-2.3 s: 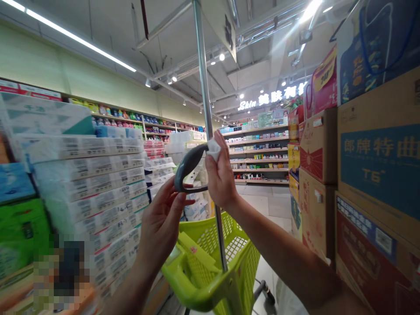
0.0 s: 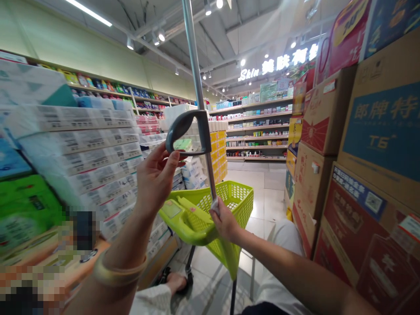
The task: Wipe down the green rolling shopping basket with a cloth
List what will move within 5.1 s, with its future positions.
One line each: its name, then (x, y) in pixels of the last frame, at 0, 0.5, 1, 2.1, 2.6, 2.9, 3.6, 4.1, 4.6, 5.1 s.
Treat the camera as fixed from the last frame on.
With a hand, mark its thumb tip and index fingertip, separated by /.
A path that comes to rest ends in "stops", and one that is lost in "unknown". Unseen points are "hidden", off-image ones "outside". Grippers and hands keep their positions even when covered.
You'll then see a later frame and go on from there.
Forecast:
green rolling shopping basket: (217, 220) (214, 215) (213, 207) (219, 204) (217, 211) (217, 210) (214, 210) stops
small white cloth: (215, 207) (222, 218) (224, 217) (223, 214) (228, 214) (227, 215) (215, 221) (203, 225) (199, 226) (207, 222)
left hand: (180, 153)/(177, 142) (195, 183)/(189, 170) (221, 223)/(221, 208) (216, 224)/(216, 218) (214, 224)/(217, 217) (212, 225)/(214, 218) (196, 219)/(192, 224) (195, 221)/(190, 224) stops
right hand: (210, 211)/(209, 202) (221, 225)/(216, 213) (225, 221)/(218, 219) (220, 219)/(218, 205) (229, 198)/(227, 199) (224, 208)/(220, 206) (219, 226)/(212, 217) (207, 230)/(199, 219) (202, 231)/(193, 221) (199, 231)/(191, 221)

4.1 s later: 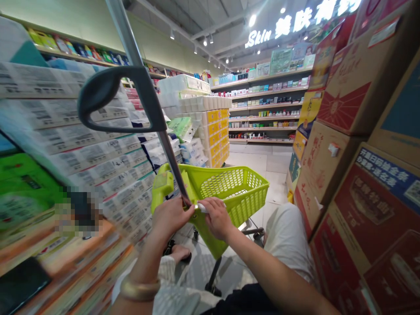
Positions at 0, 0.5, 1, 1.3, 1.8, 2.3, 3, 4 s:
small white cloth: (202, 208) (198, 209) (207, 206) (215, 205) (206, 206) (202, 205) (208, 202) (199, 206)
right hand: (207, 213)/(198, 203) (201, 215)/(192, 204) (198, 214)/(190, 204) (217, 209)/(209, 201) (212, 211)/(203, 202) (209, 214)/(200, 201) (213, 207)/(206, 198) (203, 212)/(194, 204)

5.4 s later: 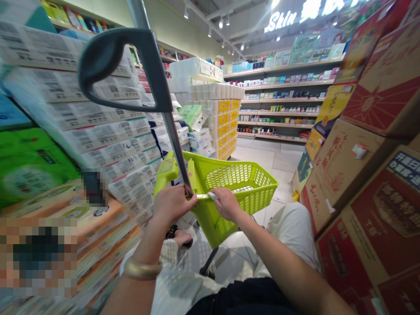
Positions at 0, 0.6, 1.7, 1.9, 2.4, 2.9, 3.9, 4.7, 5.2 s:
small white cloth: (213, 195) (204, 197) (223, 199) (225, 201) (228, 203) (212, 204) (226, 201) (213, 202) (231, 199)
left hand: (196, 195)/(189, 197) (193, 195)/(186, 197) (210, 205)/(208, 201) (207, 207)/(206, 204) (206, 207)/(206, 204) (205, 208)/(205, 204) (204, 209)/(203, 207) (206, 210)/(206, 207) (207, 210)/(207, 208)
right hand: (215, 199)/(209, 197) (208, 202)/(201, 197) (227, 204)/(222, 198) (227, 207)/(222, 195) (230, 205)/(223, 202) (216, 208)/(209, 205) (229, 205)/(224, 199) (218, 206)/(212, 201) (233, 204)/(227, 200)

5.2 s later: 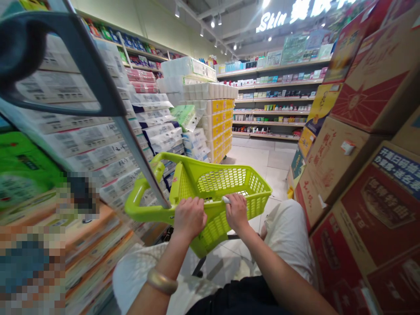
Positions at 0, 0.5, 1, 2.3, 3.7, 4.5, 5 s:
small white cloth: (226, 199) (230, 202) (218, 203) (230, 201) (250, 206) (250, 202) (225, 203)
left hand: (202, 211)/(202, 209) (202, 211)/(202, 210) (201, 212)/(202, 209) (202, 212)/(203, 210) (213, 220)/(216, 199) (216, 219)/(217, 199) (216, 218)/(218, 199)
right hand: (228, 204)/(222, 200) (233, 205)/(227, 199) (223, 209)/(215, 202) (234, 206)/(227, 200) (252, 211)/(246, 202) (253, 207)/(247, 199) (229, 209)/(222, 200)

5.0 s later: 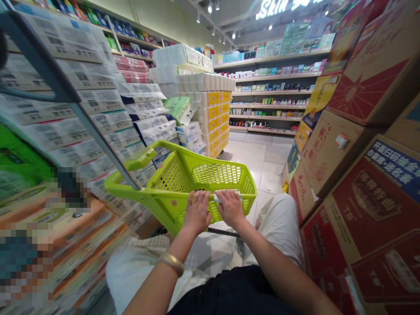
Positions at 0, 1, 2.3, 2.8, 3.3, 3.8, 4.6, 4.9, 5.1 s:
small white cloth: (217, 197) (232, 192) (210, 187) (226, 189) (228, 191) (209, 190) (209, 190) (228, 192) (238, 191)
left hand: (208, 212)/(210, 193) (204, 207)/(208, 188) (204, 201)/(207, 185) (207, 202)/(209, 185) (204, 203)/(208, 187) (206, 204)/(209, 188) (207, 203)/(209, 188) (205, 205)/(209, 188) (209, 205)/(211, 189)
right hand: (221, 203)/(214, 194) (234, 196)/(230, 190) (212, 191)/(210, 188) (228, 193)/(225, 189) (231, 195)/(227, 190) (212, 194)/(210, 190) (212, 194)/(210, 190) (233, 198)/(227, 190) (240, 196)/(236, 190)

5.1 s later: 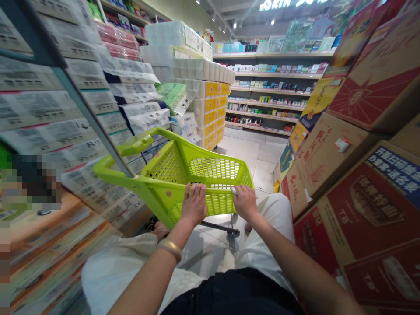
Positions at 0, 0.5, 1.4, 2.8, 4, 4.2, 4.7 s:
green rolling shopping basket: (192, 177) (192, 177) (196, 178) (209, 177) (209, 165) stops
small white cloth: (234, 190) (222, 192) (243, 191) (255, 195) (219, 192) (228, 186) (210, 195)
left hand: (203, 204)/(206, 186) (202, 205)/(207, 188) (206, 205)/(211, 186) (214, 204)/(222, 184) (199, 199)/(205, 186) (193, 194)/(199, 186) (198, 204)/(198, 188)
right hand: (236, 195)/(232, 188) (226, 197)/(221, 190) (244, 195)/(240, 189) (257, 199)/(253, 192) (225, 198)/(216, 189) (232, 191)/(225, 184) (213, 200)/(208, 196)

